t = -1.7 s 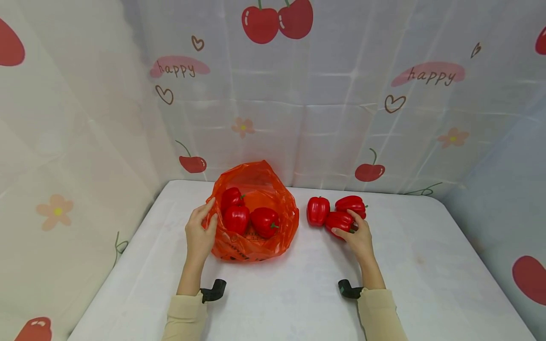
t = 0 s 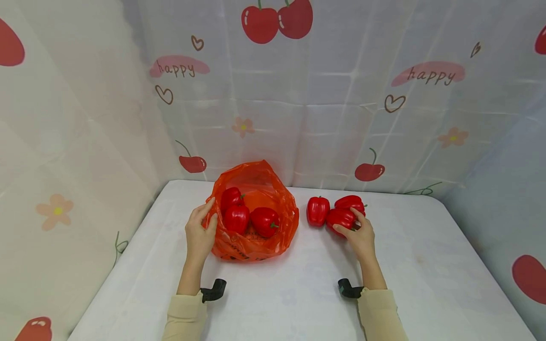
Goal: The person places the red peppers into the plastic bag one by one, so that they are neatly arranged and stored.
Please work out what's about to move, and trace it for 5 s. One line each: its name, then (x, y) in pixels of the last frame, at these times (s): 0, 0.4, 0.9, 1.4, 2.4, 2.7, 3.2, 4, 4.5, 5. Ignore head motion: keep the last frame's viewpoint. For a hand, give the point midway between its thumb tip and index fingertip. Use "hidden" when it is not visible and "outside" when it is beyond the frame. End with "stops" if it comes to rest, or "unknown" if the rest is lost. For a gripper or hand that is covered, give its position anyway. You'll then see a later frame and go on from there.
red bell pepper: (341, 221) (343, 215) (336, 205) (289, 202) (259, 222) (259, 224) stops
right hand: (348, 216) (350, 210) (341, 201) (295, 199) (261, 219) (263, 220) stops

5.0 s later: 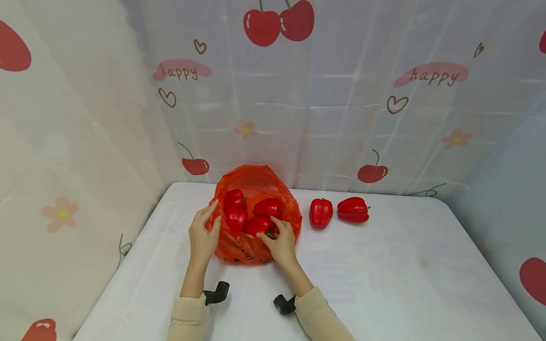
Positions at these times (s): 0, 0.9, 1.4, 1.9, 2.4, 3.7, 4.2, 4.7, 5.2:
red bell pepper: (352, 210) (352, 210) (352, 210) (352, 210) (354, 210) (313, 180) (267, 185) (256, 194) (254, 196)
right hand: (266, 225) (311, 194) (362, 187) (359, 200) (360, 204) (322, 177) (273, 181) (259, 190) (258, 191)

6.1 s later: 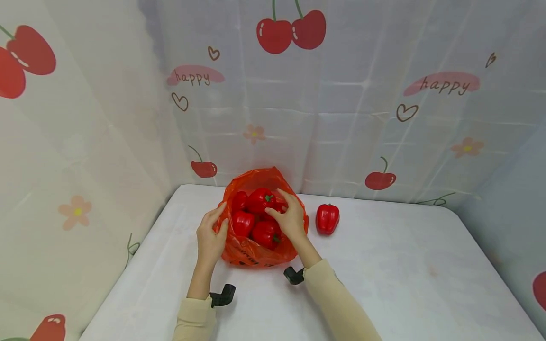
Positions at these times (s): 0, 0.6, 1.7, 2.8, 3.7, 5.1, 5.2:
red bell pepper: (327, 219) (327, 219) (327, 218) (329, 217) (315, 204) (251, 227) (251, 227)
right hand: (275, 198) (313, 199) (334, 216) (332, 215) (319, 202) (254, 226) (255, 225)

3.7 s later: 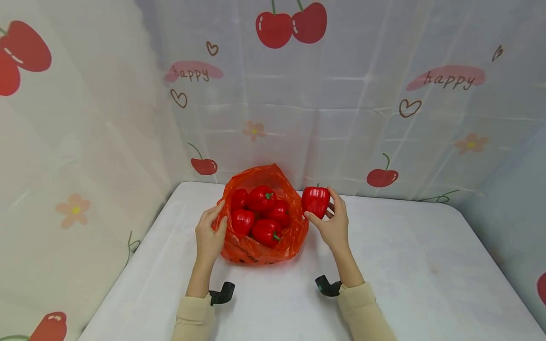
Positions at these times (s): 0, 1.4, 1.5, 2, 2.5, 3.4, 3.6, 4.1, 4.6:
red bell pepper: (316, 202) (251, 225) (251, 225) (262, 221) (256, 225) (261, 226) (260, 227) (255, 230) (255, 231)
right hand: (319, 200) (254, 224) (255, 224) (262, 219) (257, 224) (262, 223) (262, 224) stops

